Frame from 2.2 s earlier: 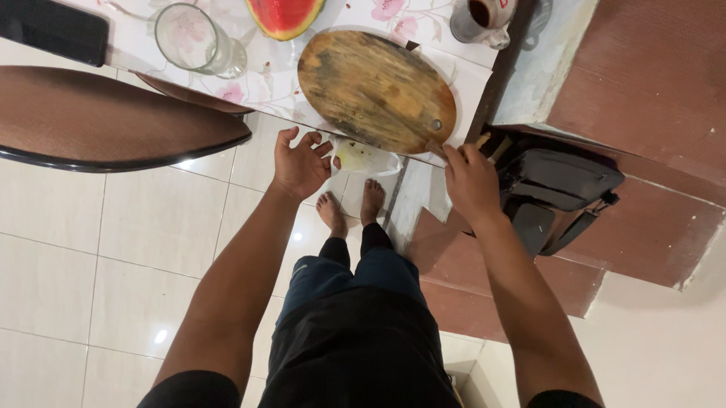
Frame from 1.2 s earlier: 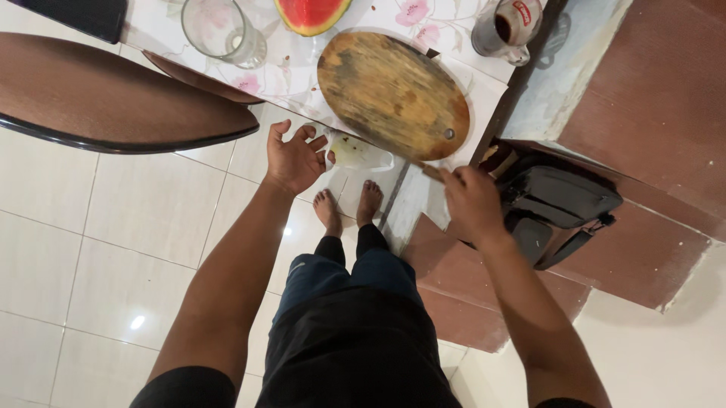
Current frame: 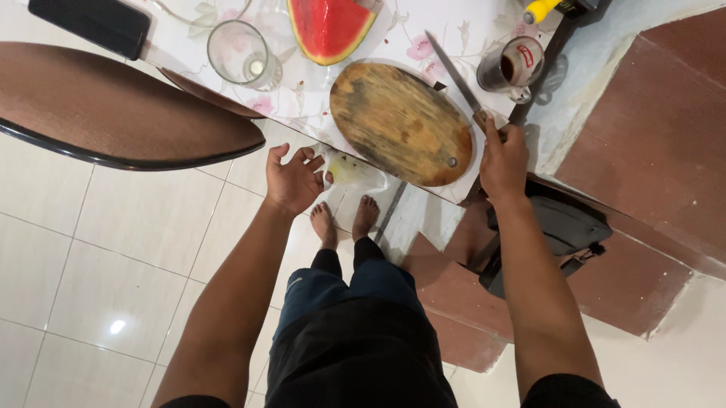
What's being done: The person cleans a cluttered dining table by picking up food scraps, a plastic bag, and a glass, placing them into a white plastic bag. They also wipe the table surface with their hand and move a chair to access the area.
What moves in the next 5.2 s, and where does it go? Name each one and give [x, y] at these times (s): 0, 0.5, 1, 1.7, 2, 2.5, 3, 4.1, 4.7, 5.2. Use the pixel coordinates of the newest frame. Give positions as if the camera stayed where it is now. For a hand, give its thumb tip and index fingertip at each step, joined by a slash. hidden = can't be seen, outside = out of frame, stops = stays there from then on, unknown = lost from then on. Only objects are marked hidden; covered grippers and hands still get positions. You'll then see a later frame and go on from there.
white plastic bag: [353, 173] [342, 175] [329, 167] [326, 161] [321, 156] [296, 153] [280, 145] [279, 184] outside outside
tall footed clear glass: [243, 56] [243, 56] [243, 56] [243, 56] [243, 56] [243, 56] [243, 56] [258, 55] [19, 72] outside
left hand: [285, 145]/[308, 158] [282, 155]/[302, 166] [273, 162]/[297, 168] [269, 153]/[292, 157] [267, 149]/[289, 155] [245, 143]/[269, 150] [239, 130]/[262, 143] [216, 182]/[244, 187] outside outside
right hand: [491, 143]/[486, 115] [484, 137]/[483, 107] [346, 151]/[337, 117] [337, 114]/[338, 83] [319, 111]/[309, 87] [316, 145]/[310, 118] [307, 169]/[291, 142] [244, 88]/[279, 38] [27, 130]/[7, 31] outside

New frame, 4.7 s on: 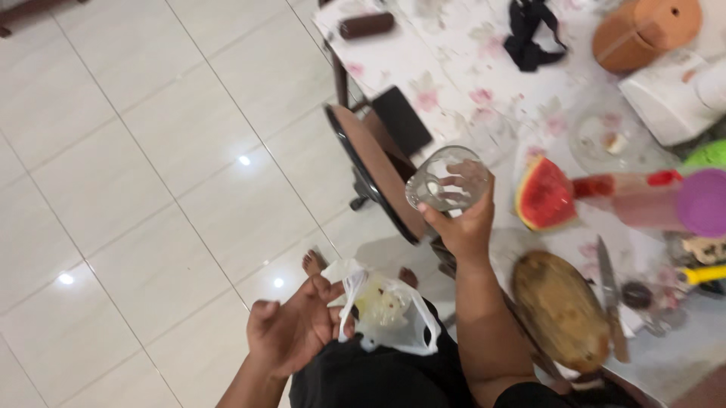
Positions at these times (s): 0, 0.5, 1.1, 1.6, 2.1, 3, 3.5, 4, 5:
white plastic bag: [383, 308] [212, 115] outside outside outside outside outside [235, 16] [259, 42]
tall footed clear glass: [449, 181] [367, 36] outside outside outside stops
black smartphone: [400, 120] [400, 120] [400, 120] [400, 120] [400, 120] [403, 118] [403, 81] [400, 61] [400, 61]
brown padded swivel chair: [377, 172] [377, 172] [377, 172] [377, 172] [377, 172] [377, 172] [377, 172] [377, 172] [334, 247]
left hand: [273, 304]/[326, 285] [84, 91]/[174, 97] outside outside outside outside outside outside outside/[251, 7]
right hand: [421, 206]/[463, 164] [349, 70]/[387, 29] outside outside [544, 51]/[553, 69] [386, 131]/[411, 92] [383, 75]/[433, 79] [313, 113]/[362, 91] [312, 306]/[321, 279]

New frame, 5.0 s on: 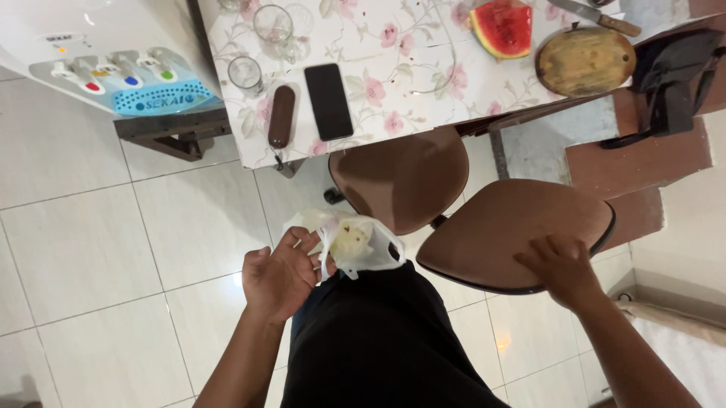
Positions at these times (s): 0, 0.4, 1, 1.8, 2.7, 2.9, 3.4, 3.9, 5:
white plastic bag: [352, 241] [367, 243] [388, 217] [411, 155] [409, 144] [409, 145] [397, 150] [376, 158] [393, 148]
brown padded swivel chair: [516, 236] [544, 234] [526, 136] stops
white charging cable: [454, 62] [454, 62] [448, 75] [478, 53] stops
left hand: [263, 249]/[304, 237] [291, 235]/[328, 231] [319, 215]/[353, 214] [364, 163]/[386, 168] [356, 143]/[376, 148] [356, 142]/[376, 149] [339, 152]/[360, 155] [327, 156]/[347, 157] [338, 150]/[358, 153]
right hand: [546, 270]/[518, 255] [566, 307]/[551, 249] [436, 111]/[428, 100] [415, 27]/[422, 2] [395, 110]/[382, 95] [409, 67]/[404, 46] [381, 100]/[372, 84] [355, 139]/[344, 120] [391, 109]/[383, 91]

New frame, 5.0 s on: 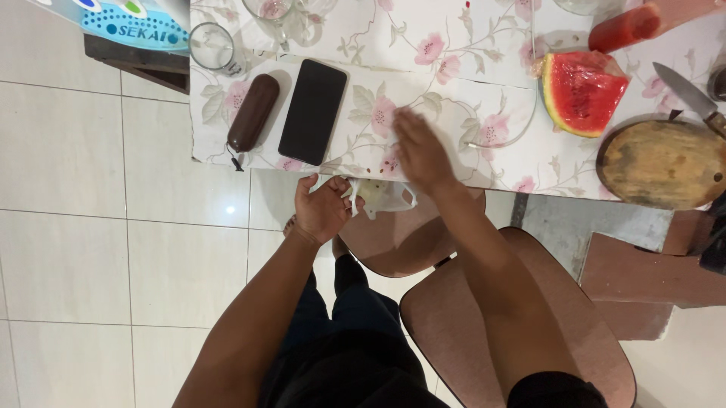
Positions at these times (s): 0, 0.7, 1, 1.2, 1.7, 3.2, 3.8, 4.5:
white plastic bag: [380, 195] [368, 195] [347, 199] [358, 198] [375, 210] [472, 218] [525, 39] [493, 11]
left hand: [313, 175]/[336, 186] [296, 177]/[323, 188] [295, 176]/[322, 189] [297, 182]/[322, 196] [308, 204]/[336, 211] [346, 195]/[409, 208] outside/[428, 39] outside/[412, 3]
right hand: [396, 145]/[395, 119] [379, 176]/[380, 136] [356, 228]/[351, 193] [371, 205]/[367, 183] [465, 13]/[471, 12] [444, 214]/[455, 211] [561, 31]/[546, 38] [481, 80]/[475, 40]

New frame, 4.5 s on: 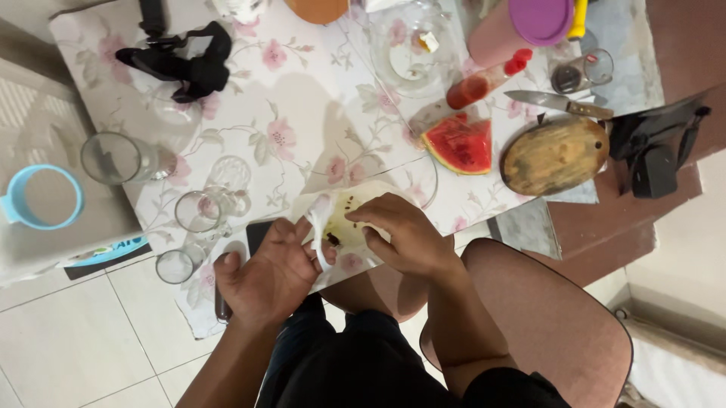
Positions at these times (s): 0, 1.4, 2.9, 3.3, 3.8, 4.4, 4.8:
white plastic bag: [346, 221] [336, 216] outside outside outside outside outside
clear glass plate with scraps: [413, 50] [429, 39] [301, 333] outside outside outside outside
left hand: [231, 258]/[294, 241] [219, 270]/[278, 251] outside outside outside outside outside
right hand: [367, 234]/[350, 216] [424, 90]/[440, 79] [379, 369]/[354, 332] outside outside outside outside

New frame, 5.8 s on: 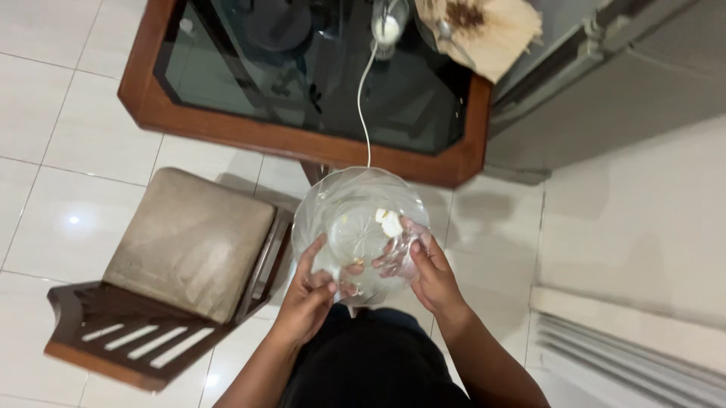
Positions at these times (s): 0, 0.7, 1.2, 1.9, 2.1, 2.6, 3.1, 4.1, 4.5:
white plastic bag: [352, 283] [302, 177] [339, 147] [339, 141] [341, 140] [337, 135] [337, 128] [341, 126] [343, 125]
clear glass plate with scraps: [362, 236] [328, 120] [335, 75] [345, 45] [343, 45] [337, 33] [344, 16] outside outside
drinking glass with white residue: [389, 25] [389, 25] [399, 35] [416, 73] stops
left hand: [337, 285]/[325, 238] [308, 174]/[301, 149] [313, 121]/[306, 105] [328, 86]/[322, 79] [328, 86]/[320, 80] [324, 81]/[314, 80] [319, 89]/[316, 86] [317, 90]/[317, 91] [315, 110]/[323, 109]
right hand: [420, 244]/[401, 224] [381, 56]/[422, 19] [388, 52]/[416, 22] [455, 58]/[456, 47] [418, 30]/[407, 30] [374, 41]/[364, 42] [375, 40]/[371, 37] [361, 16]/[359, 16] outside/[391, 2]

